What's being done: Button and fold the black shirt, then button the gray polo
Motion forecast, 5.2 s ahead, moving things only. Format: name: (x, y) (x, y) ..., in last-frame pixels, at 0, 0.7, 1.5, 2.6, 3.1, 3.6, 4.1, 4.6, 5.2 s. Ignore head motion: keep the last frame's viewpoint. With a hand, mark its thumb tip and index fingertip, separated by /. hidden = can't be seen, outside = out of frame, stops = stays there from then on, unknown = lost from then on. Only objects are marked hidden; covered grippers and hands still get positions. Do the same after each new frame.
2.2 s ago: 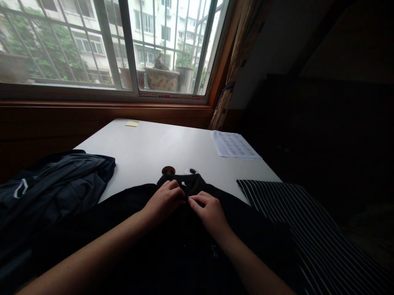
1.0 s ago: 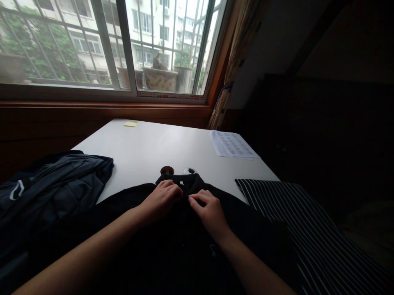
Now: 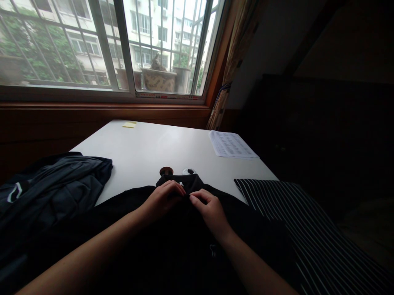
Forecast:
right hand: (192, 196)/(188, 199) (192, 196)/(188, 199) (191, 197)/(186, 198) (187, 200)/(186, 199) (188, 201)/(184, 199) (189, 204)/(185, 192) (191, 202)/(185, 202) stops

